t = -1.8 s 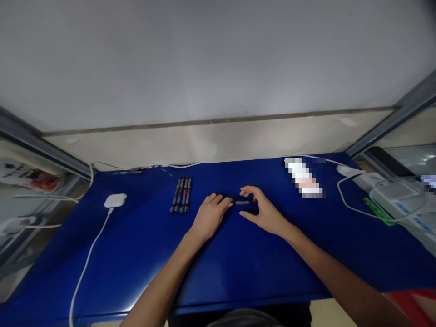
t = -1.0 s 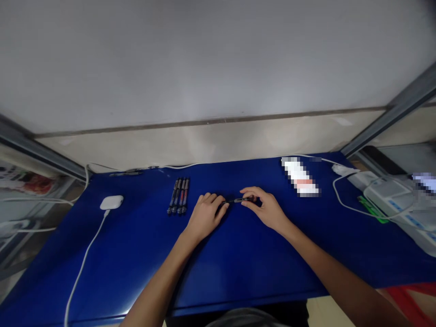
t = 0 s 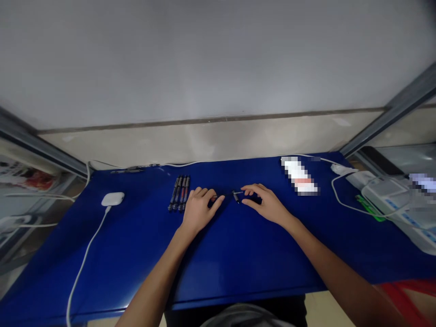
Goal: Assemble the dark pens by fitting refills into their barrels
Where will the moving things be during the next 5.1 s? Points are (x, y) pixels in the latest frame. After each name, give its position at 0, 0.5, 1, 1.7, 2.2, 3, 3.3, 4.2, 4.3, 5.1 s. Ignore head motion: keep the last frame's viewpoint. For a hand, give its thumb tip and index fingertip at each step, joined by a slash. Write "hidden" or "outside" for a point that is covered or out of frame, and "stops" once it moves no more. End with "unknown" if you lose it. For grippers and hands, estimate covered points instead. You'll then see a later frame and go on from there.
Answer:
dark pen barrel with refill: (214, 198) (219, 203) (219, 201) (219, 202) (218, 202) (219, 196) (202, 185) (214, 192) stops
dark pen grip section: (238, 193) hidden hidden hidden hidden hidden hidden (243, 190) stops
left hand: (222, 198)/(215, 202) (229, 202)/(222, 206) (225, 201)/(223, 204) (224, 201)/(221, 205) (224, 202)/(221, 206) (223, 198)/(220, 200) (206, 187)/(205, 189) (219, 195)/(216, 197) stops
right hand: (244, 200)/(241, 191) (243, 198)/(243, 202) (247, 194)/(247, 203) (247, 194)/(247, 203) (246, 196)/(246, 201) (236, 208)/(235, 194) (225, 220)/(213, 209) (248, 191)/(249, 187) (250, 190)/(250, 185) (252, 190)/(252, 186)

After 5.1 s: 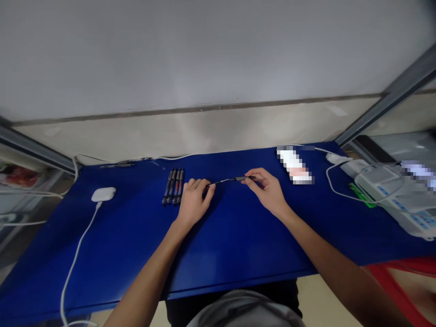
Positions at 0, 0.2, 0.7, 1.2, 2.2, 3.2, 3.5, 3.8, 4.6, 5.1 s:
dark pen barrel with refill: (208, 185) (209, 185) (209, 185) (220, 193) (227, 195) (228, 196) (228, 195) (229, 195) (230, 202) (241, 200)
dark pen grip section: (240, 179) (243, 178) (241, 180) (231, 193) (233, 195) (234, 196) (232, 195) (232, 195) (246, 190) (255, 188)
left hand: (214, 186)/(213, 188) (215, 186)/(213, 189) (215, 186)/(213, 189) (227, 196)/(227, 189) (227, 196)/(230, 193) (228, 197)/(227, 197) (229, 198)/(229, 195) (228, 196)/(230, 193) (232, 193)/(235, 197) (215, 183)/(221, 187)
right hand: (247, 180)/(248, 176) (248, 179)/(248, 175) (247, 181)/(247, 177) (236, 191)/(236, 197) (235, 194)/(241, 203) (231, 201)/(230, 195) (234, 195)/(235, 201) (235, 192)/(235, 199) (232, 203)/(217, 202) (229, 213)/(230, 209)

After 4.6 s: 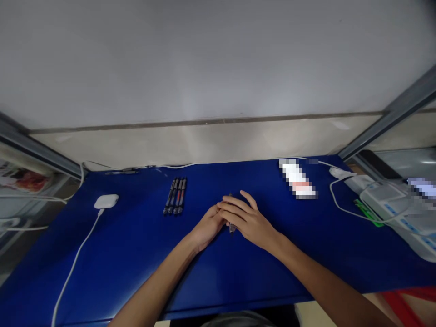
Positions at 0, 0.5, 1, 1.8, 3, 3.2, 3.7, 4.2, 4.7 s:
dark pen barrel with refill: (231, 216) (242, 214) (249, 213) (239, 230) (237, 227) (238, 227) (239, 230) (244, 220) (243, 217)
dark pen grip section: (247, 204) (256, 201) (261, 199) (247, 207) (247, 208) (247, 207) (246, 208) (252, 201) (252, 200)
left hand: (233, 207)/(236, 210) (216, 195)/(222, 199) (220, 199)/(225, 204) (221, 199)/(226, 205) (221, 200)/(227, 207) (222, 201)/(227, 207) (222, 200)/(227, 208) (225, 206)/(229, 211) (224, 204)/(222, 205)
right hand: (233, 217)/(217, 215) (229, 227)/(231, 223) (233, 226)/(242, 224) (228, 259)/(238, 245) (223, 252)/(233, 243) (224, 252)/(234, 243) (227, 255)/(234, 246) (232, 239)/(234, 236) (233, 232)/(231, 224)

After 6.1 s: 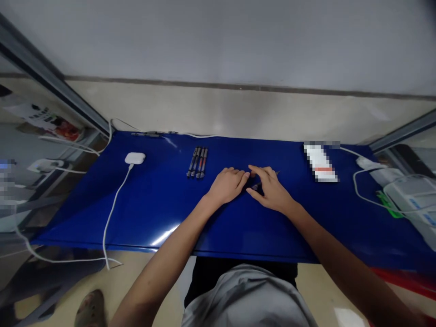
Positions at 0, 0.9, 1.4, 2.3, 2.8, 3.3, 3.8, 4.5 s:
dark pen barrel with refill: (261, 183) (253, 177) (187, 158) hidden hidden hidden hidden hidden
dark pen grip section: hidden (263, 164) (193, 151) hidden hidden hidden hidden hidden
bunch of dark pens: (196, 163) (196, 163) (196, 163) (212, 159) (242, 173) (236, 172) (243, 169) hidden
dark pen with reddish label: (204, 163) (204, 163) (204, 163) hidden hidden (235, 180) (242, 177) hidden
left hand: (249, 175)/(244, 180) (252, 182)/(251, 185) (186, 158)/(183, 164) (216, 161)/(208, 148) (239, 184)/(252, 164) (207, 151)/(214, 145) (225, 147)/(231, 144) (243, 179)/(245, 163)
right hand: (248, 190)/(248, 166) (245, 202)/(242, 187) (254, 182)/(250, 167) (258, 175)/(256, 162) (286, 163)/(270, 158) (271, 149)/(253, 146) (274, 148)/(259, 145) (249, 177)/(249, 161)

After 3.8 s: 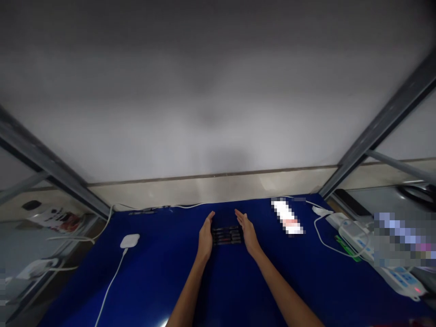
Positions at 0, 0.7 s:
left hand: (208, 219)/(214, 212) (227, 245)/(227, 229)
right hand: (245, 214)/(235, 209) (231, 244)/(229, 226)

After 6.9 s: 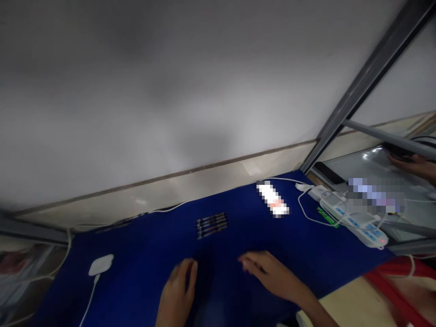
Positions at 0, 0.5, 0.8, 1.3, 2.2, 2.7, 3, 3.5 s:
dark pen with reddish label: (213, 233) (213, 230) (214, 233) (215, 236) (217, 243) (215, 242) (216, 241) (218, 239)
left hand: (195, 267)/(194, 259) (205, 240)/(208, 233) (211, 241)/(211, 235) (211, 242)/(213, 236) (213, 245)/(217, 239) (212, 244)/(215, 242) (212, 244)/(215, 240) (212, 244)/(216, 236)
right hand: (247, 265)/(240, 267) (227, 231)/(221, 228) (223, 236)/(221, 233) (223, 237)/(220, 236) (221, 244)/(217, 242) (220, 245)/(213, 243) (221, 239)/(222, 244) (222, 240)/(219, 232)

